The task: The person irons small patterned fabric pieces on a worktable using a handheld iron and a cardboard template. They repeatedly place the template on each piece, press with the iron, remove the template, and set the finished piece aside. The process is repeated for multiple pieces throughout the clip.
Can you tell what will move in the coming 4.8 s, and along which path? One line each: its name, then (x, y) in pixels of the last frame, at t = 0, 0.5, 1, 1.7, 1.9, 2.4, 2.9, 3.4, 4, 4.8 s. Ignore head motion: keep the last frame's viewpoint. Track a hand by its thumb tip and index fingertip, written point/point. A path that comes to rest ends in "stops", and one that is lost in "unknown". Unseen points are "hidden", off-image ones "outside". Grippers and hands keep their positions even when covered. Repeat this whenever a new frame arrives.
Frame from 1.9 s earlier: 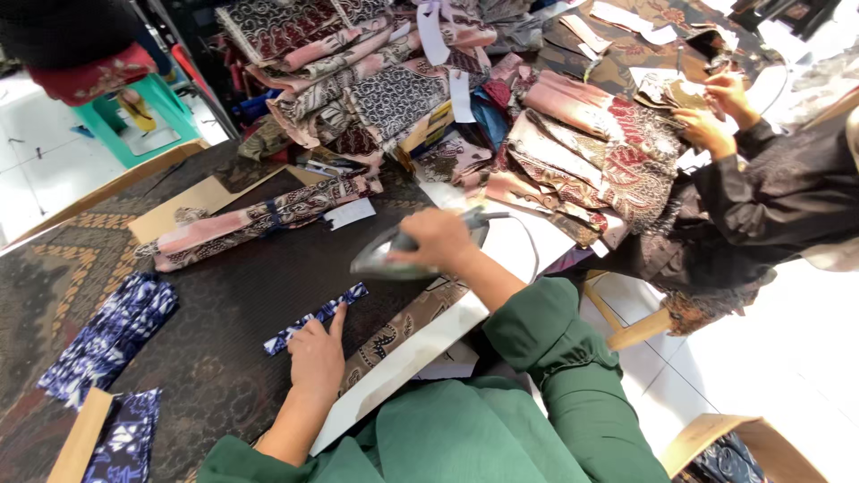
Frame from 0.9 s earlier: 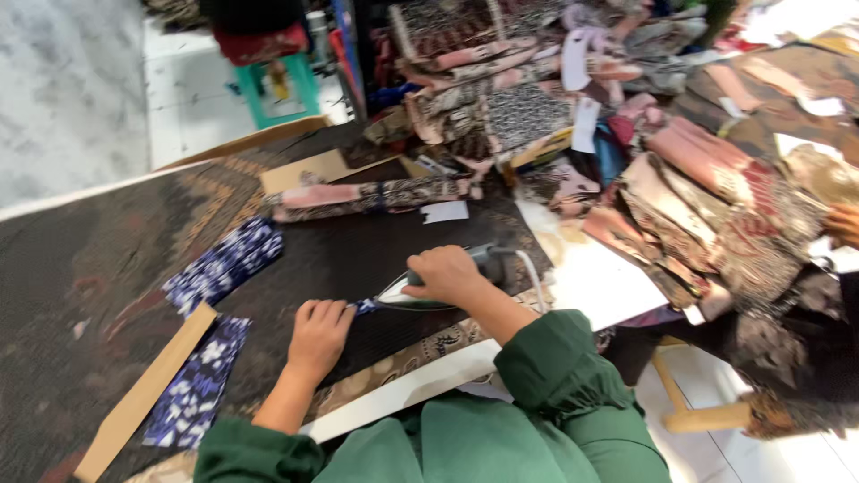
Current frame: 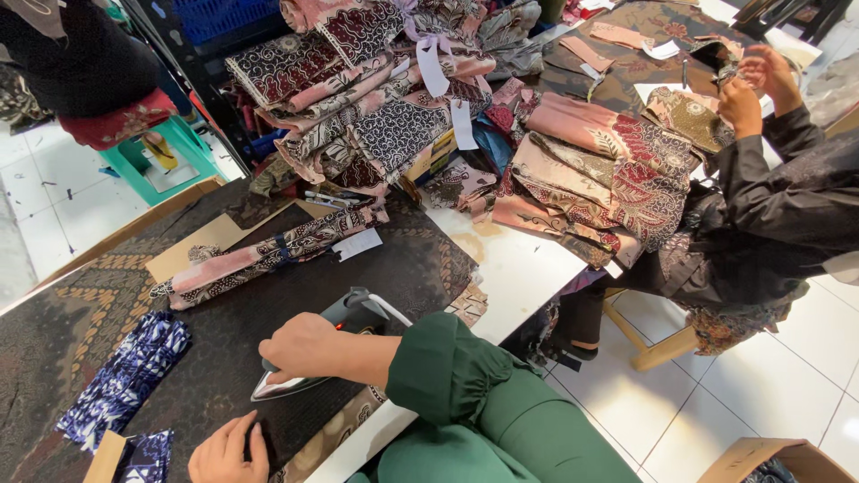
dark green electric iron: (319, 350) (307, 362) (429, 223) (477, 217) stops
blue and white patterned fabric strip: (297, 369) (305, 361) (313, 353) (318, 353) (305, 357) (109, 396) hidden hidden hidden hidden
left hand: (256, 428)/(250, 416) (245, 430)/(229, 414) (243, 427)/(236, 413) (302, 364)/(283, 358) (290, 370)/(276, 373) (121, 407)/(75, 405) (177, 363)/(114, 344) (180, 352)/(128, 336) (175, 324)/(151, 318) (119, 434)/(79, 439)
right hand: (272, 385)/(280, 356) (260, 400)/(267, 371) (420, 204)/(441, 203) (492, 253)/(518, 235) (483, 254)/(510, 234) (482, 262)/(506, 239) (491, 258)/(520, 234) stops

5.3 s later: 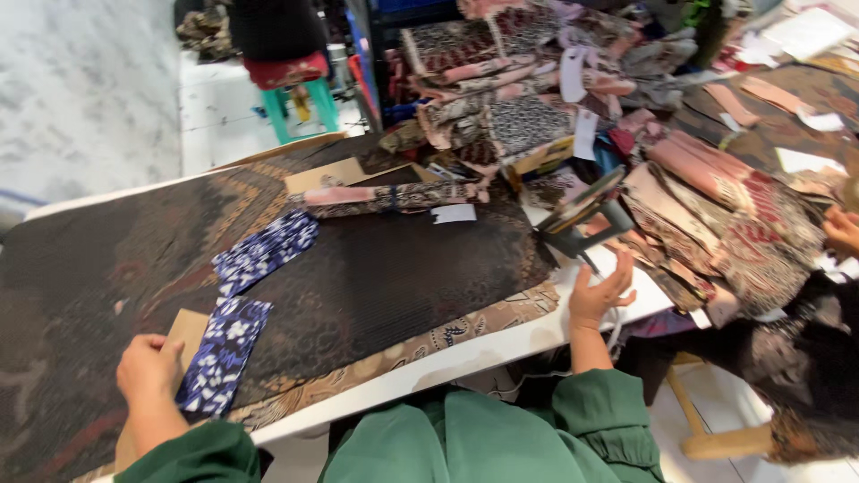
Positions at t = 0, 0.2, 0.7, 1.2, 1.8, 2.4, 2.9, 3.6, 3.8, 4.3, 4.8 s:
long tapered cardboard template: (164, 376) (93, 439) (460, 340) (457, 266) (416, 275) (505, 249) (424, 252) (383, 262) (384, 256) (386, 250) (420, 238)
blue and white patterned fabric piece: (224, 356) (224, 356) (224, 356) (229, 335) (221, 338) (437, 285) (434, 287) (425, 284) (425, 284) (425, 284) (440, 273)
left hand: (184, 337)/(164, 338) (159, 341)/(148, 345) (418, 328)/(412, 302) (215, 333)/(193, 340) (188, 351)/(173, 335) (425, 275)/(438, 263) (402, 288)/(406, 273) (393, 317)/(386, 294) (366, 313)/(370, 288) (372, 311)/(366, 280) (432, 260)/(429, 233)
right hand: (583, 265)/(622, 250) (560, 266)/(591, 246) (479, 309)/(480, 298) (482, 264)/(489, 247) (479, 289)/(469, 277) (533, 284)/(529, 269) (458, 304)/(446, 286) (454, 307)/(456, 285) (457, 304)/(457, 282) (457, 301)/(456, 281) (457, 296)/(458, 277)

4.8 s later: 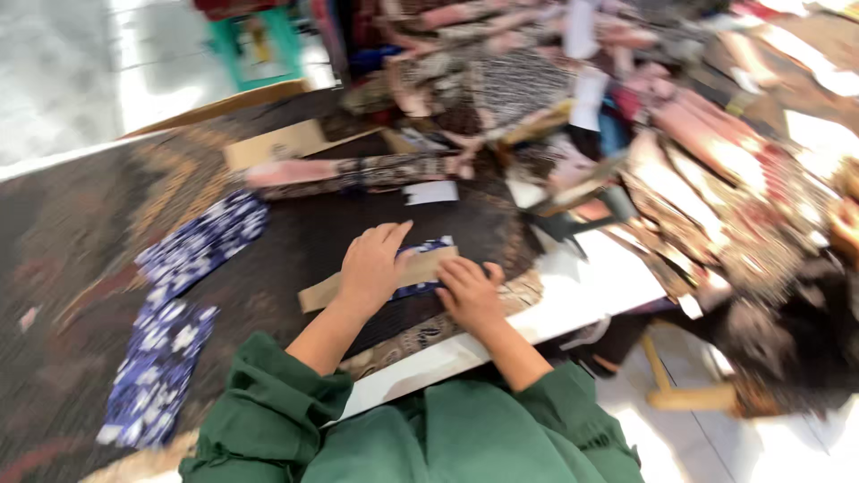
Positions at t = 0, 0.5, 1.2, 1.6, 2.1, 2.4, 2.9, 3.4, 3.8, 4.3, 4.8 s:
dark green electric iron: (584, 201) (584, 201) (584, 201) (584, 201) (584, 201) (584, 201) (584, 201) (584, 201) (584, 201) (477, 245) (424, 259)
long tapered cardboard template: (389, 276) (370, 284) (368, 292) (368, 291) (380, 292) (384, 291) (381, 292) (385, 288) (387, 283) (388, 289) (374, 292)
blue and white patterned fabric piece: (419, 266) (414, 272) (405, 278) (399, 278) (403, 286) (403, 286) (404, 288) (415, 279) (416, 276) (417, 280) (399, 299)
left hand: (409, 255)/(405, 225) (411, 271)/(417, 260) (403, 290)/(405, 261) (383, 298)/(392, 270) (360, 302)/(370, 276) (369, 304)/(371, 271) (367, 301)/(367, 281) (395, 297)/(414, 261) (395, 295)/(413, 259) (395, 295)/(413, 264) (360, 309)/(358, 292)
right hand: (439, 290)/(439, 270) (442, 291)/(442, 271) (441, 282)/(434, 260) (440, 287)/(437, 261) (447, 288)/(435, 267) (448, 285)/(437, 265) (446, 287)/(435, 268) (446, 286)/(434, 265) (582, 228)/(636, 226) (435, 231)/(464, 218) (382, 265)/(403, 247)

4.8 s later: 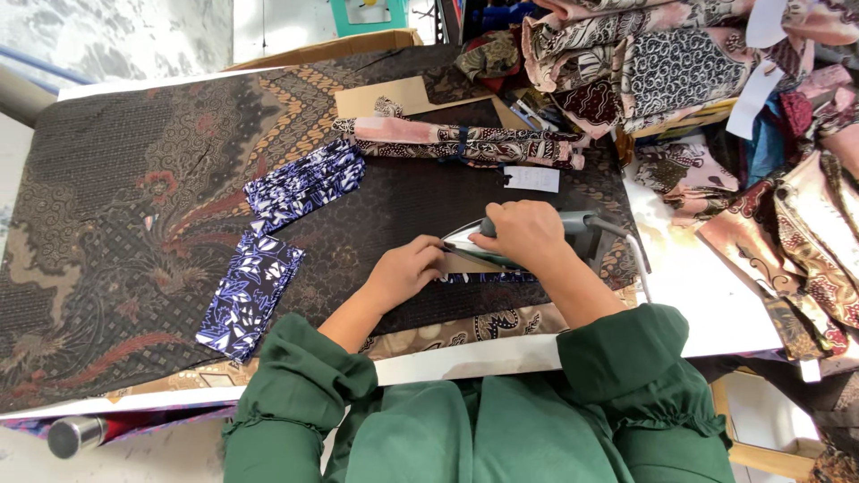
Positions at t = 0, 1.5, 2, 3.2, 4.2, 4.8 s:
dark green electric iron: (521, 241) (729, 234) (729, 234) (729, 234) (743, 232) (618, 294)
blue and white patterned fabric piece: (481, 275) (492, 258) (489, 260) (494, 251) stops
left hand: (438, 276)/(440, 259) (435, 269)/(441, 246) (437, 270)/(443, 251) (489, 266)/(519, 263) (478, 266)/(517, 268) (481, 265)/(520, 266)
right hand: (472, 237)/(499, 223) (778, 257)/(829, 258) (532, 271)/(528, 256) (534, 259)/(534, 236) (775, 241)/(826, 267) (585, 281)/(618, 269)

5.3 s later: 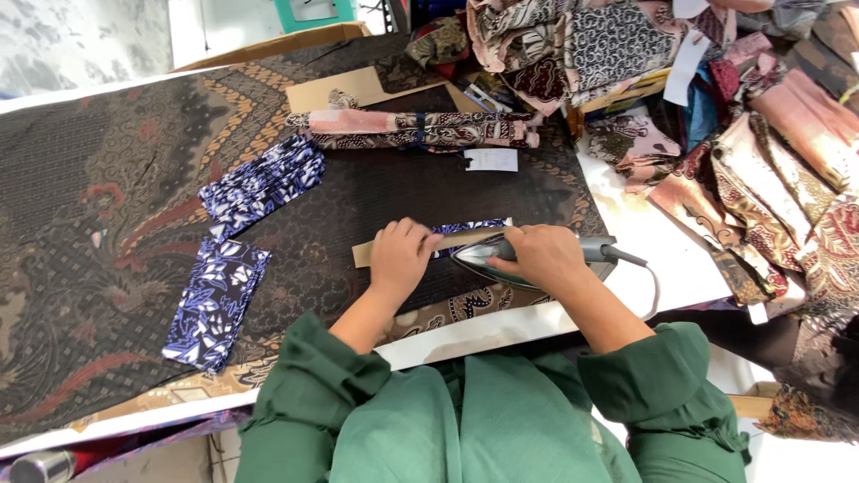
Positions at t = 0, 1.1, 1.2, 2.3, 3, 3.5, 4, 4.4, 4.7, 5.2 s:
dark green electric iron: (530, 259) (469, 262) (473, 261) (675, 191) stops
long tapered cardboard template: (435, 244) (403, 245) (404, 245) (444, 246) (211, 259) (104, 322) (114, 304) stops
left hand: (442, 244)/(429, 241) (392, 265)/(391, 245) (394, 268)/(394, 247) (377, 255)/(360, 236) (126, 299)/(133, 293) (152, 283)/(140, 277) (441, 225)/(441, 218) (441, 245)/(448, 233) (441, 243)/(448, 232) (439, 253)/(448, 239)
right hand: (488, 263)/(513, 240) (425, 265)/(450, 243) (429, 266)/(454, 243) (520, 254)/(538, 214) (486, 256)/(498, 223) (493, 234)/(494, 229) (500, 218)/(499, 214) (508, 233)/(501, 225) (502, 245)/(500, 240) (509, 237)/(499, 234)

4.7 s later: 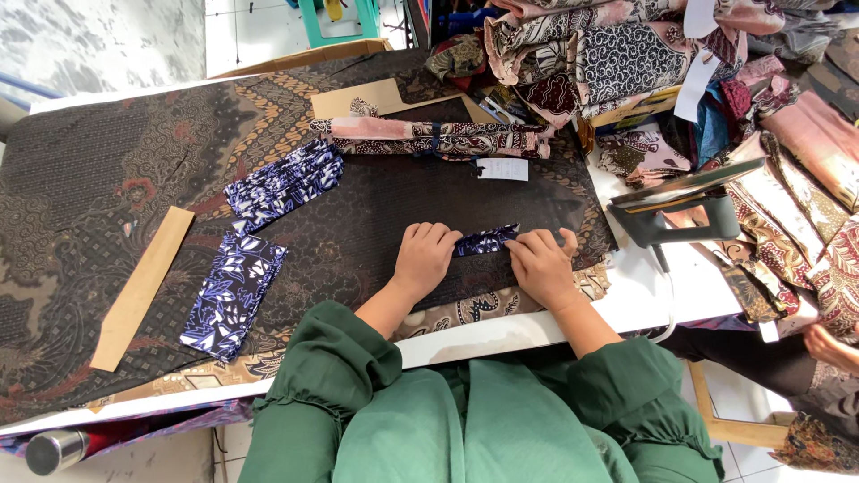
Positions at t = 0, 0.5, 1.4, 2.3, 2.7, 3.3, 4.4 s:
blue and white patterned fabric piece: (478, 241) (480, 244) (470, 244) (471, 243) (469, 242) (466, 241) (459, 237)
left hand: (451, 245)/(458, 234) (449, 254)/(458, 242) (432, 265)/(440, 251) (429, 261)/(437, 246) (443, 275)/(461, 243) (457, 270)/(486, 238) (457, 262)/(484, 231)
right hand: (511, 250)/(509, 244) (518, 243)/(508, 238) (518, 245)/(508, 244) (520, 248)/(508, 243) (522, 251)/(510, 242) (523, 254)/(514, 245) (497, 263)/(508, 220)

